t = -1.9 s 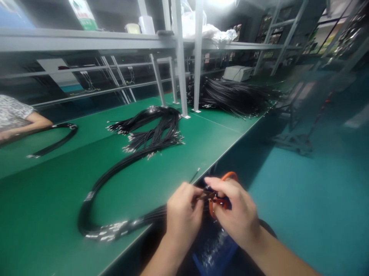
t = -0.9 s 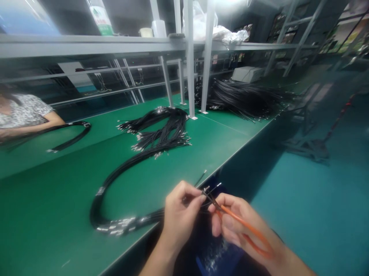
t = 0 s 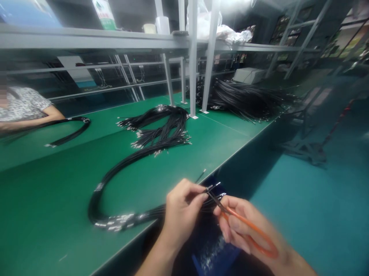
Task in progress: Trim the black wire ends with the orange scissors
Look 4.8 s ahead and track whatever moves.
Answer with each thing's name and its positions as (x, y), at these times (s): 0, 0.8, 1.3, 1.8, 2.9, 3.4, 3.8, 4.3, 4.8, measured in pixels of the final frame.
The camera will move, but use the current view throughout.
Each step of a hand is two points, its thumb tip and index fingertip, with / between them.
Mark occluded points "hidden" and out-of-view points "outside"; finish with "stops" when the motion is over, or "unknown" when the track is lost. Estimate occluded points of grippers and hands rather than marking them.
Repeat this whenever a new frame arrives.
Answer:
orange-handled scissors: (239, 220) (236, 229) (253, 199) (226, 196) (224, 198) (219, 199) (220, 198) (217, 196) (218, 194)
single black wire: (201, 176) (201, 176) (200, 175) (208, 183) (208, 196) (205, 193) (204, 192) (196, 187) (200, 191)
left hand: (204, 193)/(205, 195) (203, 191)/(204, 194) (200, 177)/(202, 179) (206, 185)/(206, 187) (209, 199)/(209, 206) (205, 189)/(205, 196) (203, 189)/(201, 194) (192, 190)/(199, 187) (199, 196)/(202, 201)
right hand: (226, 217)/(216, 214) (213, 219)/(216, 212) (237, 187)/(243, 180) (217, 184)/(221, 182) (214, 189)/(218, 183) (208, 191)/(214, 184) (209, 189)/(214, 183) (208, 187)/(214, 182) (205, 184)/(215, 176)

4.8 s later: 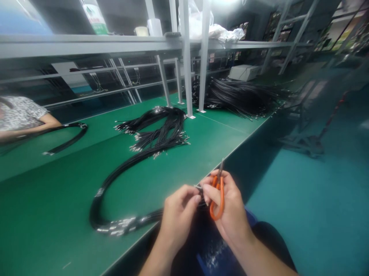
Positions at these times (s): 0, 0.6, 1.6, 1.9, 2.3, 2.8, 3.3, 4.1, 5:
orange-handled scissors: (217, 192) (210, 199) (217, 224) (218, 222) (224, 227) (222, 223) (233, 213) (221, 200) (221, 199)
single black wire: (199, 191) (198, 192) (198, 192) (201, 190) (199, 187) (202, 189) (208, 187) (206, 190) (207, 191)
left hand: (199, 196)/(202, 201) (198, 196)/(201, 201) (197, 195)/(200, 197) (199, 194)/(201, 196) (198, 191)/(199, 191) (200, 192)/(203, 194) (203, 191)/(206, 191) (203, 194)/(206, 197) (205, 192)/(204, 199)
right hand: (204, 184)/(213, 175) (202, 193)/(205, 183) (196, 209)/(200, 209) (198, 205)/(201, 207) (202, 216)/(207, 213) (203, 208)/(206, 211) (213, 202)/(221, 195) (207, 191)/(216, 181) (207, 185)/(216, 178)

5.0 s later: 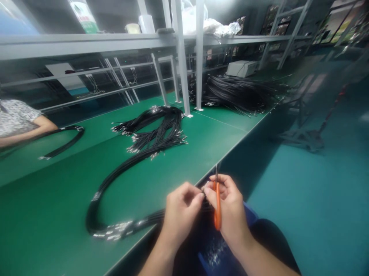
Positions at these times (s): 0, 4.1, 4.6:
orange-handled scissors: (217, 201) (211, 229) (230, 241)
long bundle of black wires with white labels: (93, 209) hidden outside
right hand: (203, 187)/(213, 179) (195, 227)/(192, 215) (214, 243)/(210, 228)

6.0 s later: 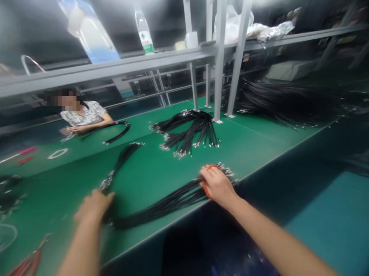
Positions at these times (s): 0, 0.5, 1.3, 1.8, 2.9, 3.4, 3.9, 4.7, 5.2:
orange-handled scissors: (209, 178) (209, 195) (277, 255) (281, 232) (281, 227) (275, 222) (275, 221) (269, 223) (270, 224)
long bundle of black wires with white labels: (110, 220) (118, 205) (126, 195) stops
single black wire: hidden hidden (224, 209) (239, 214) (258, 220) (254, 219) (254, 216) (251, 210) (246, 210)
left hand: (116, 187)/(101, 190) (155, 172)/(152, 168) (216, 205)/(214, 202) (235, 215)/(238, 219) (254, 222)/(255, 229) (252, 219)/(250, 223) (254, 217)/(248, 223) (250, 207)/(250, 212) (247, 206)/(244, 210)
right hand: (206, 182)/(201, 174) (206, 192)/(204, 183) (257, 236)/(257, 226) (265, 215)/(269, 210) (264, 210)/(272, 206) (260, 208)/(268, 203) (258, 206)/(268, 202) (253, 209)/(263, 204) (253, 209)/(262, 204)

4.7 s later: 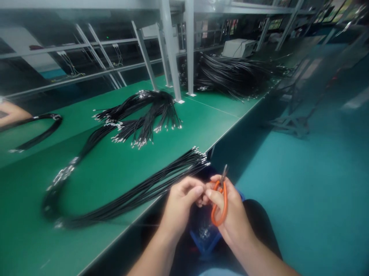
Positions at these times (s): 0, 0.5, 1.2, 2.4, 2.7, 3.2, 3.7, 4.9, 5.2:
orange-handled scissors: (220, 197) (220, 197) (223, 192) (222, 201) (223, 200) (224, 200) (220, 200) (213, 206) (217, 223)
single black wire: (205, 189) (201, 191) (201, 189) (201, 195) (198, 192) (196, 192) (197, 192) (192, 188) (187, 184)
left hand: (204, 187)/(205, 191) (200, 187)/(199, 192) (202, 195)/(197, 200) (203, 199)/(194, 204) (202, 195)/(196, 193) (186, 189)/(191, 182) (197, 197)/(198, 197) (192, 193)/(193, 199) (187, 191)/(185, 190)
right hand: (206, 188)/(215, 180) (206, 188)/(214, 180) (209, 182)/(217, 174) (204, 186)/(212, 180) (202, 186)/(211, 182) (203, 186)/(212, 182) (201, 184)/(211, 180) (205, 197)/(204, 191) (199, 222)/(200, 204)

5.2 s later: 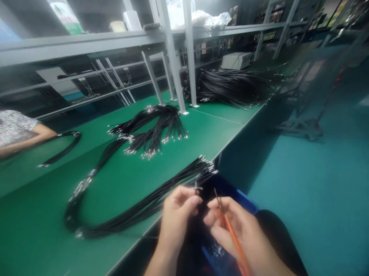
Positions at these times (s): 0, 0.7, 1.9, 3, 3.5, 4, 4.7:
orange-handled scissors: (229, 228) (228, 230) (230, 228) (246, 204) (250, 202) (244, 199) (237, 205)
single black wire: (197, 190) (206, 194) (208, 193) (220, 188) (227, 198) (223, 200) (215, 198)
left hand: (199, 197)/(196, 196) (207, 198)/(205, 199) (209, 197)/(207, 199) (210, 193)/(214, 189) (224, 200)/(225, 205) (224, 202)/(222, 208) (214, 192)/(214, 198)
right hand: (212, 227)/(211, 209) (205, 213)/(213, 212) (208, 214)/(217, 216) (229, 193)/(235, 186) (230, 190)/(239, 182) (228, 191)/(232, 182) (219, 197)/(223, 188)

